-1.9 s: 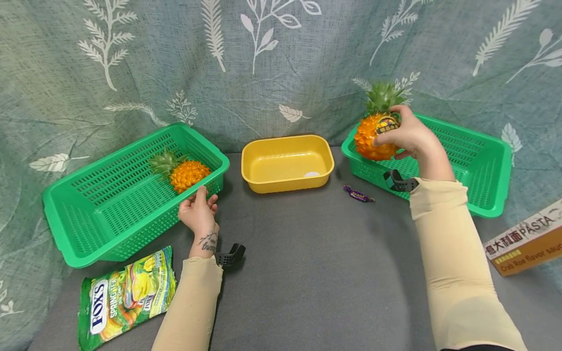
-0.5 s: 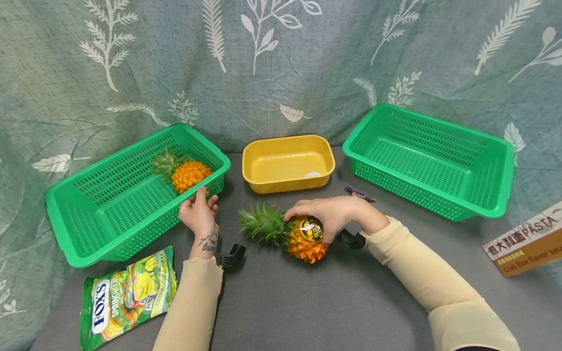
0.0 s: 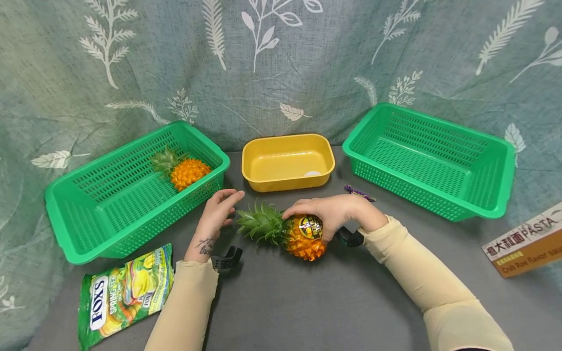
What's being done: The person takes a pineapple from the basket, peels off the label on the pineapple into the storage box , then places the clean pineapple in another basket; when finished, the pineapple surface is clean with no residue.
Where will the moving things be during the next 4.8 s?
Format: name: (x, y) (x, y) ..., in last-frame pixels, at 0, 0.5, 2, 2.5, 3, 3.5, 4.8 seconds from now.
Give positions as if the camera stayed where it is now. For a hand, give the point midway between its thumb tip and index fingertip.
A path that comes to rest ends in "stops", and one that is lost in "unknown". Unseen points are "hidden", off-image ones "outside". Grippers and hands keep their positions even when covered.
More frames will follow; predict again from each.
pineapple with green crown: (296, 234) (294, 237) (295, 231) (293, 207) stops
round sticker label: (309, 227) (307, 231) (306, 222) (303, 195) (303, 192) (305, 195) (307, 195)
left hand: (229, 191) (243, 221) (242, 225) (243, 203) stops
right hand: (292, 228) (290, 227) (298, 227) (296, 201) (300, 180) (288, 179) (300, 189)

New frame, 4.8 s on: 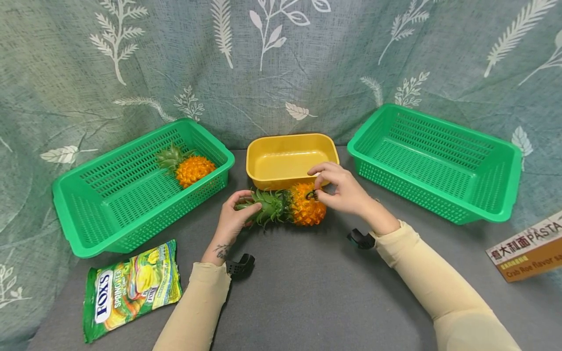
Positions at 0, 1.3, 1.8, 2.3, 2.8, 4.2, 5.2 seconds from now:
round sticker label: (312, 194) (318, 169) stops
left hand: (248, 198) (248, 198) (248, 198) (247, 200) (247, 200) (296, 189) (298, 209)
right hand: (305, 188) (299, 148) (337, 152) (357, 174) (376, 175) (382, 176) (383, 175)

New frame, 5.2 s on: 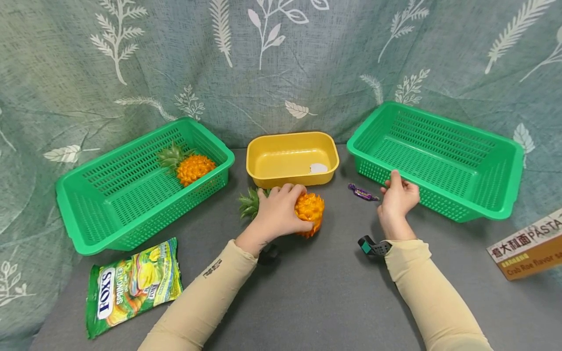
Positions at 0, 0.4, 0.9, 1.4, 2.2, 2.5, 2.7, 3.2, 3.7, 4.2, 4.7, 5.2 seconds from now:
pineapple with green crown: (297, 212) (290, 225) (278, 235) (275, 233) (274, 233) (273, 233) (271, 236) (268, 241) (228, 198) (143, 171) (139, 187) (148, 196)
left hand: (298, 207) (288, 224) (268, 236) (262, 227) (259, 229) (259, 229) (256, 232) (253, 238) (211, 197) (132, 160) (128, 173) (126, 163)

